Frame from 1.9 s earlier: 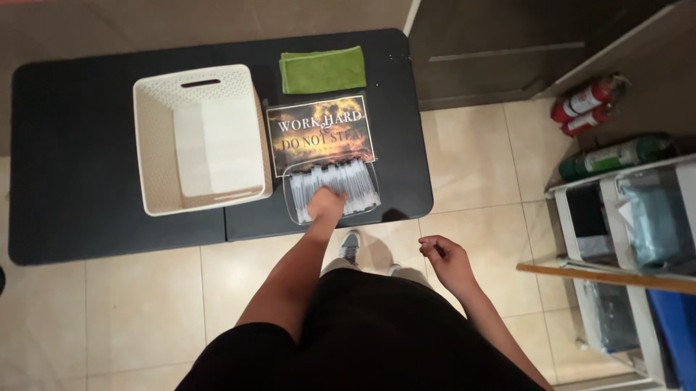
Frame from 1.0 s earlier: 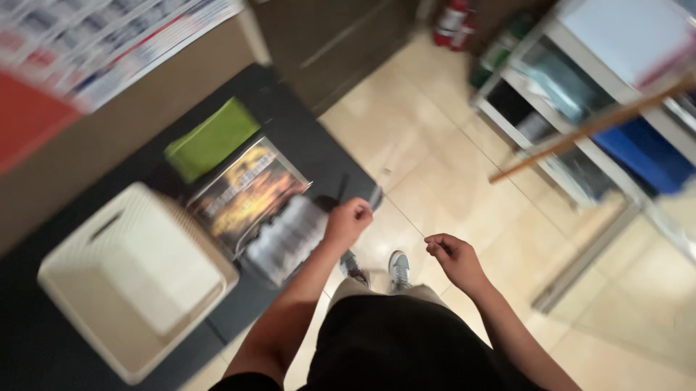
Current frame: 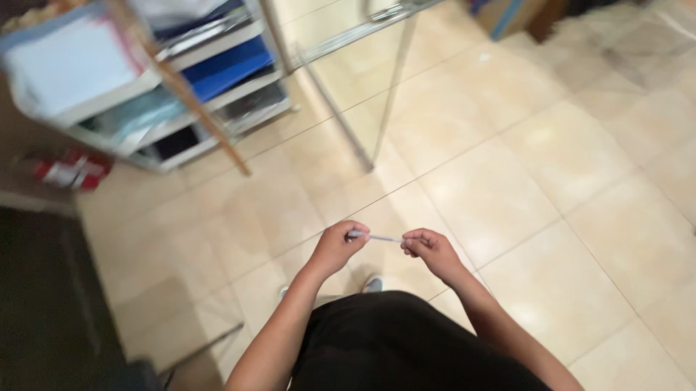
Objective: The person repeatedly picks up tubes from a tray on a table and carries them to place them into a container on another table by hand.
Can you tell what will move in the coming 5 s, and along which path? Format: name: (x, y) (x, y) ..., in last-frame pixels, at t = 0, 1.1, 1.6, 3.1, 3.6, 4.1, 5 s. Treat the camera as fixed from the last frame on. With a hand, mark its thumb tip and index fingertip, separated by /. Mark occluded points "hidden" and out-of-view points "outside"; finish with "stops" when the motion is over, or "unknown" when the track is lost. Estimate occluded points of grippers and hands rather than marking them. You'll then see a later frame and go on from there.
slim translucent pen-like tube: (378, 238) (593, 116) (648, 80) outside outside outside hidden
left hand: (367, 237)/(366, 233) (581, 92)/(583, 96) (632, 53)/(634, 58) outside outside outside outside
right hand: (408, 242)/(403, 240) (616, 136)/(610, 135) (668, 104)/(659, 101) outside outside outside outside

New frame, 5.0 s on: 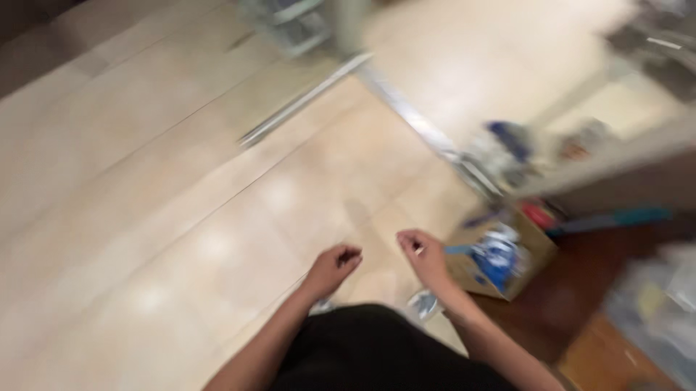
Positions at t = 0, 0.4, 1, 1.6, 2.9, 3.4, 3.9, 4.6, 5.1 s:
slim translucent pen-like tube: hidden hidden hidden hidden hidden hidden outside outside (74, 72)
left hand: (357, 261)/(357, 254) (221, 282)/(222, 276) (65, 181)/(69, 180) outside outside outside outside outside (77, 49)/(90, 55)
right hand: (400, 239)/(399, 235) (276, 267)/(275, 261) (89, 138)/(90, 139) outside/(1, 78) outside outside outside (12, 17)/(23, 20) (58, 93)/(73, 95)

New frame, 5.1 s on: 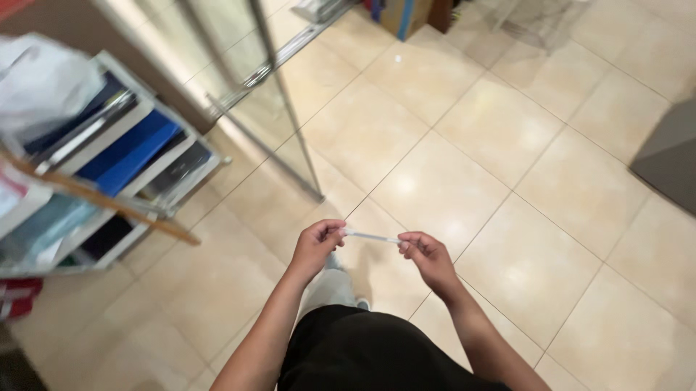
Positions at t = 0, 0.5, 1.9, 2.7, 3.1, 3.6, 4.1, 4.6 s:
slim translucent pen-like tube: (372, 237) (456, 147) outside outside outside outside hidden hidden
left hand: (343, 233)/(345, 226) (430, 133)/(432, 131) outside outside outside outside outside outside/(541, 5)
right hand: (404, 245)/(399, 239) (484, 163)/(480, 158) outside outside outside outside outside outside

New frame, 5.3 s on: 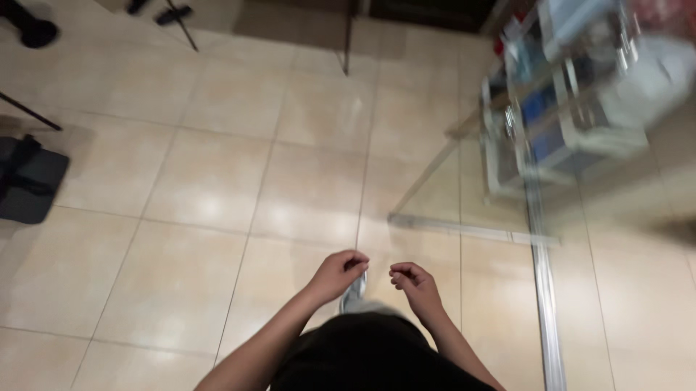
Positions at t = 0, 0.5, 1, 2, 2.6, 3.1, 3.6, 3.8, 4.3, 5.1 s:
slim translucent pen-like tube: hidden hidden hidden hidden hidden outside outside outside (370, 59) (360, 190)
left hand: (367, 266)/(368, 262) (326, 150)/(327, 150) (304, 15)/(305, 19) outside outside outside outside outside (373, 42)/(375, 50) (388, 184)/(386, 194)
right hand: (396, 275)/(392, 270) (350, 113)/(345, 113) (350, 42)/(347, 44) outside outside outside outside (372, 0)/(380, 3) (358, 75)/(361, 79) (332, 190)/(336, 196)

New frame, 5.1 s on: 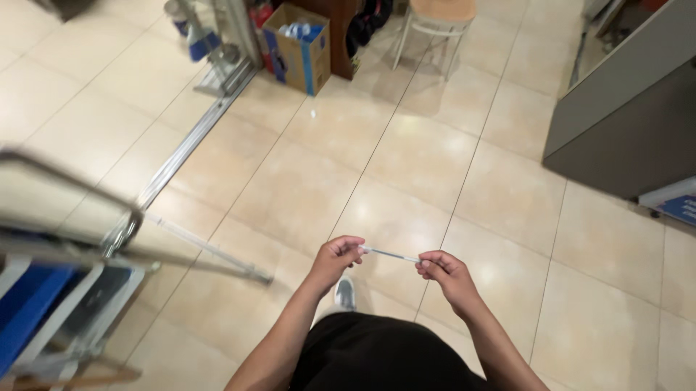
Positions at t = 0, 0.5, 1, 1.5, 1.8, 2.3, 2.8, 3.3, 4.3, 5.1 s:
slim translucent pen-like tube: (391, 255) (441, 186) (451, 81) (435, 13) outside outside outside outside hidden hidden
left hand: (360, 250)/(364, 243) (414, 172)/(418, 168) (424, 78)/(425, 74) (410, 7)/(411, 4) outside outside outside outside outside outside
right hand: (426, 262)/(419, 258) (474, 202)/(465, 197) (485, 83)/(474, 83) (464, 13)/(456, 13) outside outside outside outside outside outside

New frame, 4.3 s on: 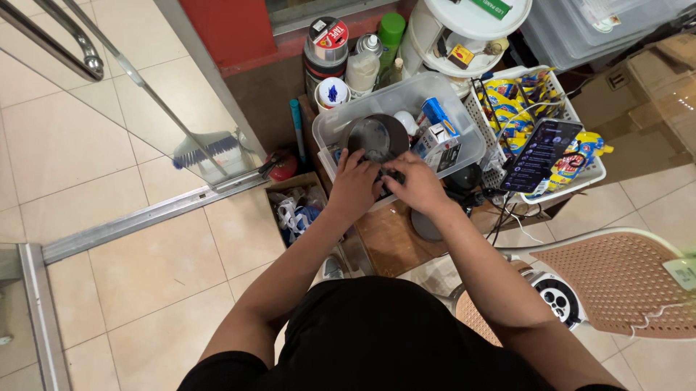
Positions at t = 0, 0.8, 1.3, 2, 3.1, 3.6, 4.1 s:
left hand: (378, 185)/(377, 166) (330, 248)/(326, 233) outside outside unknown
right hand: (386, 180)/(386, 166) (363, 247)/(360, 238) outside/(281, 390) outside unknown

